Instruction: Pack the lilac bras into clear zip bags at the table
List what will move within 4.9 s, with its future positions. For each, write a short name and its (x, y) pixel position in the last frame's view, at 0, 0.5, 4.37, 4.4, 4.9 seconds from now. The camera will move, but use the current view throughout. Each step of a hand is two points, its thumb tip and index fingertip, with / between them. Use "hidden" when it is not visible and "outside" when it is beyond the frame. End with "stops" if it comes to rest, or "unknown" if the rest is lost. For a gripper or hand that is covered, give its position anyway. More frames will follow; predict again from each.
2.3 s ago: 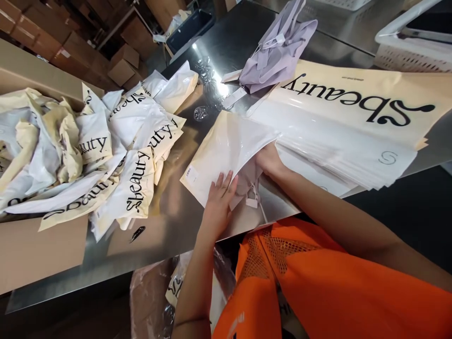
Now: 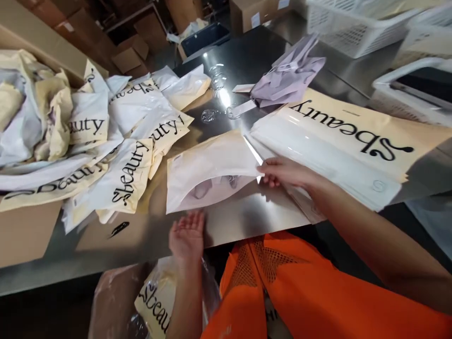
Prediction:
clear zip bag with cream edge: (212, 171) (213, 181) hidden hidden hidden
left hand: (178, 219)/(184, 222) (247, 197)/(250, 219) (205, 174)/(199, 167) (205, 174)/(199, 167) (146, 175)/(135, 168)
right hand: (253, 168)/(264, 175) (262, 198)/(275, 210) (293, 155)/(303, 143) (290, 161)/(298, 148) (264, 214)/(265, 203)

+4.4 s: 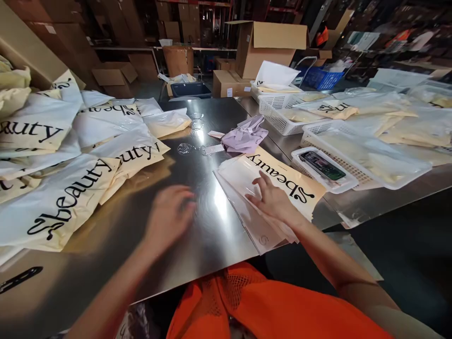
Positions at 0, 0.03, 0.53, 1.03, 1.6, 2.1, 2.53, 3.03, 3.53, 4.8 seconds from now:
clear zip bag with cream edge: (60, 202) (60, 202) (38, 200) (15, 159) (165, 212) (156, 216) (174, 211) (176, 220) (195, 216) (99, 251)
lilac bra: hidden hidden hidden (32, 160) (172, 212) (160, 220) (176, 216) (179, 225) (190, 217) (215, 181)
left hand: (171, 202)/(166, 194) (171, 202)/(166, 194) (94, 196)/(80, 186) outside (161, 220)/(162, 210) (204, 229)/(211, 244) (176, 234)/(176, 252) (142, 276)/(125, 305) (158, 213)/(154, 231) (23, 234)/(43, 226)
right hand: (246, 192)/(252, 184) (243, 197)/(249, 188) (221, 243)/(222, 233) (220, 242)/(220, 236) (212, 203)/(215, 192) (200, 210)/(210, 218) (219, 202)/(227, 209) (204, 216)/(217, 212) (210, 216)/(215, 198) (222, 193)/(220, 177)

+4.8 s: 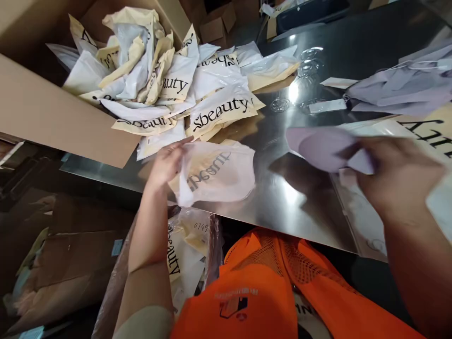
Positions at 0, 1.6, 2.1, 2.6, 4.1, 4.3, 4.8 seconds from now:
clear zip bag with cream edge: (215, 172) (187, 177) stops
lilac bra: (328, 149) (323, 178) (317, 181) (301, 179) (301, 181) (293, 181) (280, 175)
clear plastic cup insert: hidden hidden (294, 178) (268, 196) (286, 103) stops
left hand: (186, 146)/(191, 146) (294, 178)/(308, 161) (250, 165)/(261, 162) (268, 185)/(272, 196) (250, 132)/(243, 133) (248, 132)/(245, 136) (206, 130)/(197, 132)
right hand: (336, 166)/(341, 145) (362, 180)/(356, 180) outside (321, 183)/(321, 177) (447, 193)/(441, 193) (421, 185)/(427, 182) unknown

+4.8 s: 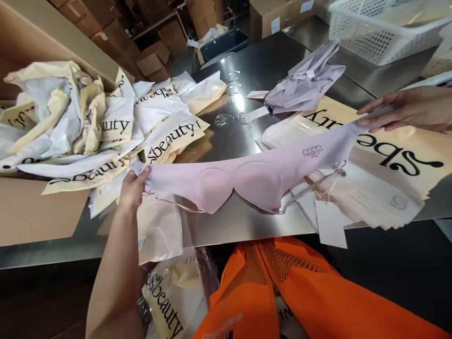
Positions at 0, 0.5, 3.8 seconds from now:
clear zip bag with cream edge: (159, 229) (159, 229) (223, 180)
lilac bra: (237, 184) (252, 181) (239, 179)
left hand: (150, 167)/(144, 171) (238, 164)/(233, 167) (224, 196)/(220, 206)

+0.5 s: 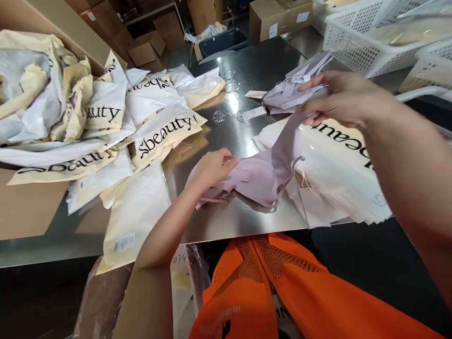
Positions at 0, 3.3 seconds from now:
clear zip bag with cream edge: (136, 218) (226, 173)
lilac bra: (251, 177) (238, 175)
left hand: (238, 159)/(232, 162) (224, 191)/(218, 201)
right hand: (301, 105)/(299, 94) (235, 189)/(232, 190)

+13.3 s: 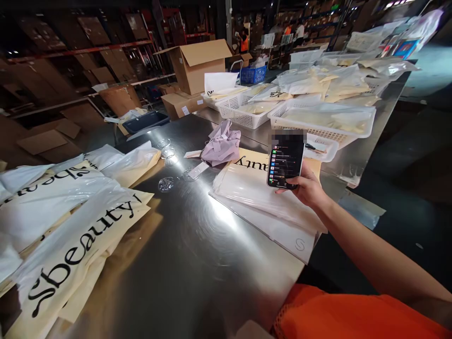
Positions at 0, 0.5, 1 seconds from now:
black smartphone: (285, 160) (284, 172) (288, 178)
right hand: (287, 181)/(288, 158) (293, 162)/(283, 169) (299, 159)/(283, 170)

